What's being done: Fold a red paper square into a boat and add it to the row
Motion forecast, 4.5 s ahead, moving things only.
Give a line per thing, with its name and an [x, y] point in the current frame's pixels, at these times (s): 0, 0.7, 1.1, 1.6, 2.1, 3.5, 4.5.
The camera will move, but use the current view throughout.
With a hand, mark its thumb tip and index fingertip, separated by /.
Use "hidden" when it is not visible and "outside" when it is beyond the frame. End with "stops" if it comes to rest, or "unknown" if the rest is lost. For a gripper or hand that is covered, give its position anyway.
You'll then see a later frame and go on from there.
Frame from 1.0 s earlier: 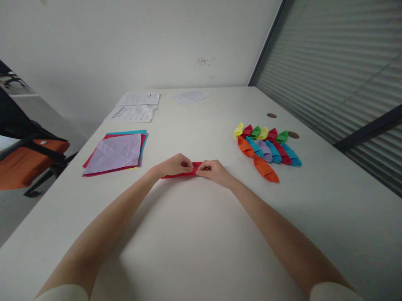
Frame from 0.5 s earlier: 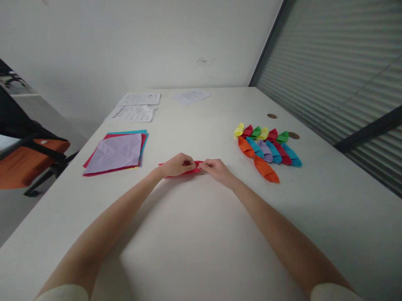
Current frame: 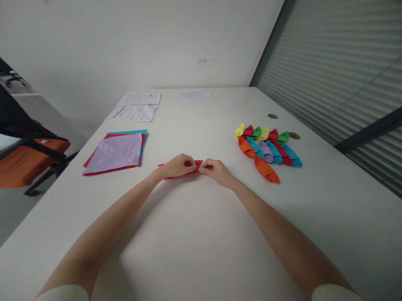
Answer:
folded red paper: [186, 169] [184, 166] [187, 162] stops
left hand: [197, 167]/[195, 172] [196, 169]/[195, 173] [197, 169]/[199, 168] [200, 174]/[203, 171] [201, 174]/[203, 167] [197, 175]/[204, 167] [199, 177]/[206, 168]
right hand: [198, 170]/[200, 171] [199, 168]/[199, 169] [204, 167]/[203, 168] [206, 168]/[203, 169] [204, 171]/[204, 169] [220, 166]/[207, 159] [210, 167]/[206, 168]

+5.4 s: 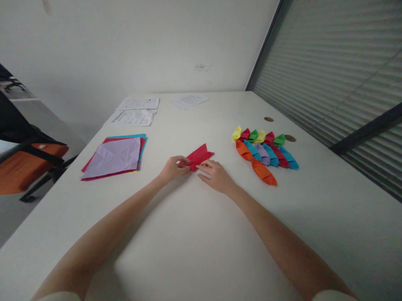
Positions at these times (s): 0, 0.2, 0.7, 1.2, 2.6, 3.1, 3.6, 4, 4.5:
left hand: [192, 169]/[190, 165] [198, 170]/[195, 165] [199, 162]/[200, 168] [194, 170]/[200, 165] [198, 186]/[202, 177] [198, 186]/[202, 177] stops
right hand: [199, 174]/[194, 167] [200, 173]/[195, 169] [202, 171]/[195, 170] [204, 171]/[199, 172] [203, 172]/[204, 173] stops

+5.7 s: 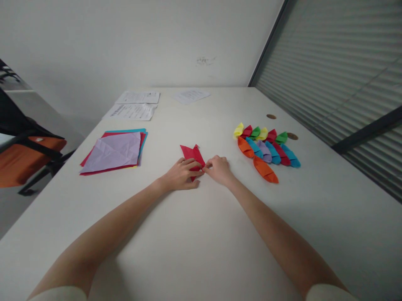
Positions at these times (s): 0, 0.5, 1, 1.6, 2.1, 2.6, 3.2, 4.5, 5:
folded red paper: [193, 161] [194, 161] [194, 161] [194, 161] [192, 162] [187, 163] stops
left hand: [199, 182]/[203, 176] [198, 182]/[204, 174] [198, 181]/[204, 175] [197, 182]/[204, 174] [199, 182]/[205, 173] [198, 172]/[202, 169] [196, 169]/[197, 168] stops
right hand: [204, 168]/[205, 169] [207, 168]/[209, 169] [213, 167]/[209, 167] [214, 176]/[207, 175] [206, 172]/[204, 174] [203, 172]/[200, 173] [197, 172]/[195, 172] [199, 168]/[196, 170] [199, 168]/[197, 169]

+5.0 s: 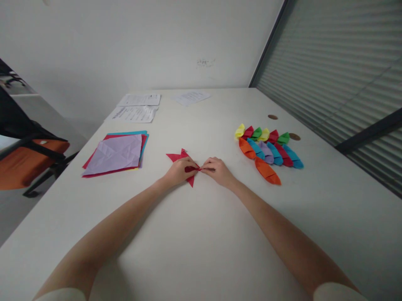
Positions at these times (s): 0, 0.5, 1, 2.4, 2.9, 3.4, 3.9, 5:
left hand: [196, 171]/[199, 170] [196, 171]/[197, 171] [196, 175]/[198, 176] [201, 183]/[206, 175] [196, 173]/[205, 170] [191, 173]/[204, 169] [198, 179]/[206, 173] [198, 179]/[207, 173]
right hand: [200, 170]/[198, 171] [199, 171]/[199, 172] [198, 170]/[199, 173] [206, 167]/[205, 168] [206, 167]/[205, 168] [206, 166]/[205, 168] [207, 166]/[206, 168] [215, 174]/[209, 172]

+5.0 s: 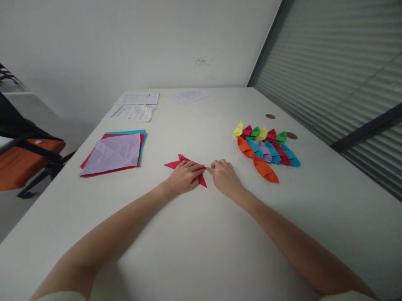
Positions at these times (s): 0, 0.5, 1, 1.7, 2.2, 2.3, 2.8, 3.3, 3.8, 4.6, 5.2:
folded red paper: [188, 169] [188, 168] [188, 169] [195, 160] [200, 161] [201, 161] [202, 165] [206, 168] [206, 173] stops
left hand: [197, 178]/[206, 172] [197, 178]/[206, 172] [197, 179]/[204, 172] [199, 177]/[202, 173] [200, 179]/[200, 176] [201, 180]/[200, 177] [198, 173]/[198, 169] [206, 178]/[202, 170] [200, 179]/[201, 173] [198, 172]/[205, 166] [200, 175]/[201, 175]
right hand: [214, 172]/[208, 171] [213, 172]/[207, 171] [213, 172]/[205, 171] [211, 178]/[199, 174] [209, 181]/[198, 176] [208, 181]/[198, 178] [205, 179]/[205, 170] [207, 175]/[207, 172] [215, 178]/[205, 172] [209, 170]/[208, 172] [209, 169]/[208, 165]

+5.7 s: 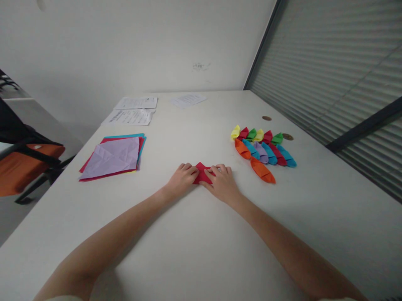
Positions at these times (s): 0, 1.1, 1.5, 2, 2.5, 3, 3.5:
folded red paper: [202, 174] [202, 165] [203, 163] [202, 165] stops
left hand: [197, 179]/[199, 176] [196, 176]/[199, 165] [192, 173]/[197, 166] [192, 173]/[193, 172] [193, 172]/[193, 173] [191, 170]/[192, 171] [190, 170]/[191, 167]
right hand: [200, 182]/[204, 173] [215, 172]/[210, 171] [220, 167]/[214, 167] [215, 173]/[211, 173] [215, 173]/[212, 173] [214, 168]/[213, 171] [214, 169]/[214, 170]

